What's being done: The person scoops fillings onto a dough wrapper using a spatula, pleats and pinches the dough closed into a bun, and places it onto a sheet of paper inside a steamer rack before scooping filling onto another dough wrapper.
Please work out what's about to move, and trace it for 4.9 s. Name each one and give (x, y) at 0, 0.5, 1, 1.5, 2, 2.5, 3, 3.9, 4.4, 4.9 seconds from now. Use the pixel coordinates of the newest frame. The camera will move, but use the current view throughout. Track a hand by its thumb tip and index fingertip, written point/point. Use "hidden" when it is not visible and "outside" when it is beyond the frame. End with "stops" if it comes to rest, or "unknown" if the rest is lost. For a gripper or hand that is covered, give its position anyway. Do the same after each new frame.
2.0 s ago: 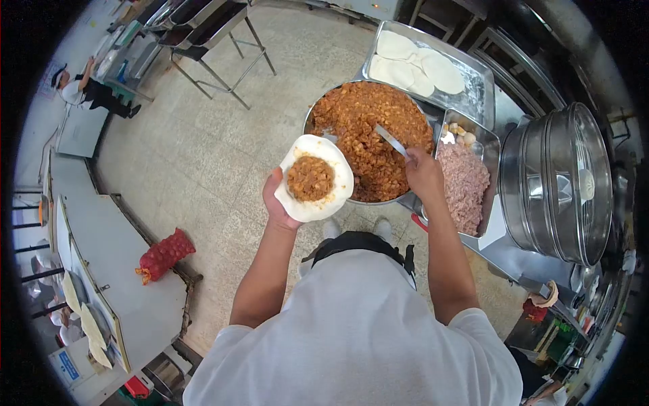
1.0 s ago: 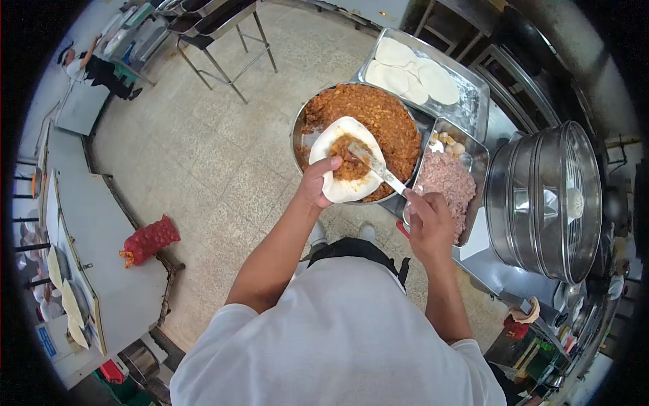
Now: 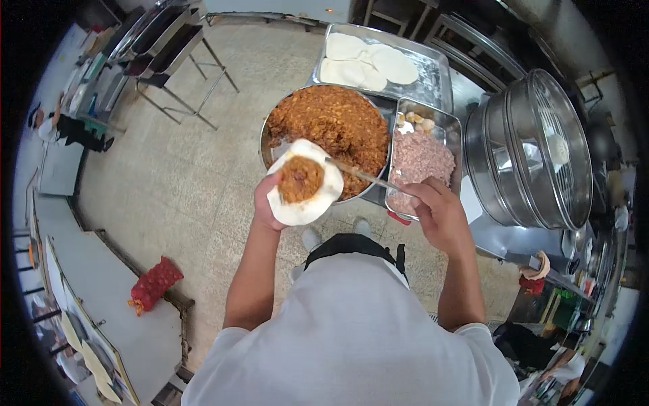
dough wrapper with filling: (303, 182) (322, 176) (330, 183) (335, 180) (371, 159) (395, 163) (373, 171) (351, 178) (359, 162) (365, 148)
flat metal spatula: (367, 177) (430, 162) (418, 133) (413, 145) (435, 157) (425, 180) (430, 151) (412, 164) (424, 165) (412, 176)
small peeled egg: hidden hidden hidden hidden (412, 129) (395, 158) hidden hidden hidden hidden
left hand: (271, 172)/(301, 158) (288, 167)/(320, 152) (282, 178)/(319, 157) (294, 168)/(328, 153) (351, 149)/(370, 138) (382, 151)/(398, 143) (355, 161)/(371, 151) (327, 168)/(349, 156) (335, 152)/(355, 140) (360, 152)/(364, 128)
right hand: (414, 203)/(404, 191) (450, 191)/(447, 183) (428, 154)/(428, 151) (425, 162)/(423, 154) (451, 177)/(449, 169) (449, 200)/(446, 190) (443, 172)/(439, 167) (430, 180)/(425, 177) (445, 185)/(442, 180) (443, 199)/(439, 189)

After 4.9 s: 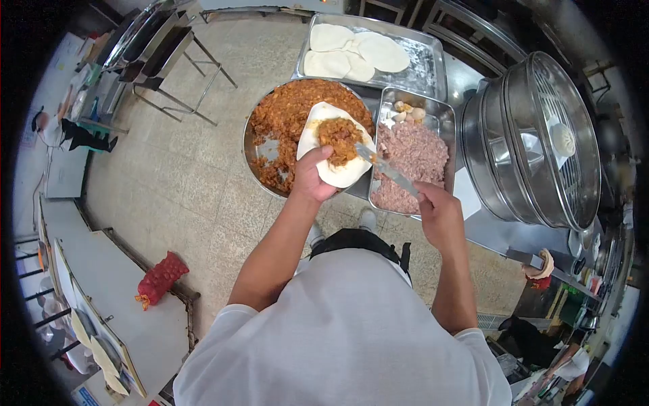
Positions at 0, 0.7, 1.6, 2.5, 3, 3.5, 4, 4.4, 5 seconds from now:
dough wrapper with filling: (336, 144) (279, 161) (263, 172) (301, 183) (310, 192) (304, 193) (318, 187) (365, 163) (381, 163)
flat metal spatula: (389, 172) (326, 180) (297, 175) (422, 158) (424, 163) (417, 171) (406, 184) (439, 183) (413, 188)
scoop of pink minced meat: hidden hidden hidden hidden hidden hidden hidden (415, 154) (383, 162)
left hand: (328, 149)/(336, 123) (280, 164)/(279, 139) (236, 172)/(256, 149) (257, 187)/(294, 158) (261, 190)/(301, 167) (260, 192)/(296, 169) (285, 179)/(315, 163) (345, 152)/(365, 140) (370, 162)/(384, 141)
right hand: (425, 197)/(420, 186) (358, 197)/(354, 188) (353, 183)/(341, 175) (442, 180)/(437, 170) (433, 170)/(425, 164) (437, 186)/(432, 180) (418, 197)/(417, 189) (447, 201)/(449, 191) (437, 216)/(435, 201)

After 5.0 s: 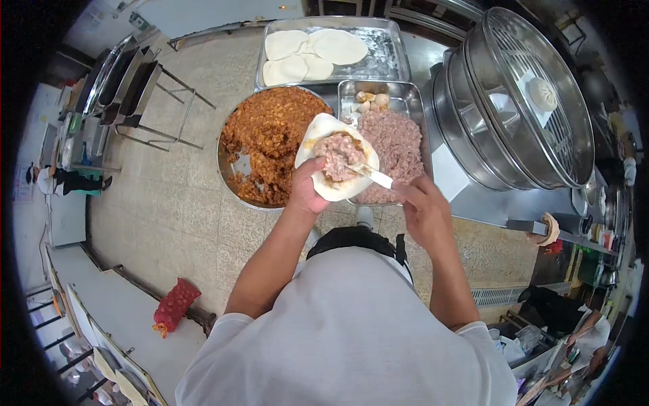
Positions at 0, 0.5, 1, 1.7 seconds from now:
dough wrapper with filling: (338, 157) (326, 167) (308, 179) (297, 190)
flat metal spatula: (375, 177) (357, 176) (363, 185) (350, 191)
scoop of pink minced meat: (340, 156) (329, 168) (305, 180) (300, 194)
left hand: (323, 159)/(339, 135) (299, 160)/(327, 143) (269, 176)/(314, 153) (271, 194)/(305, 166)
right hand: (408, 200)/(400, 185) (413, 188)/(399, 175) (425, 186)/(407, 177) (400, 206)/(386, 192)

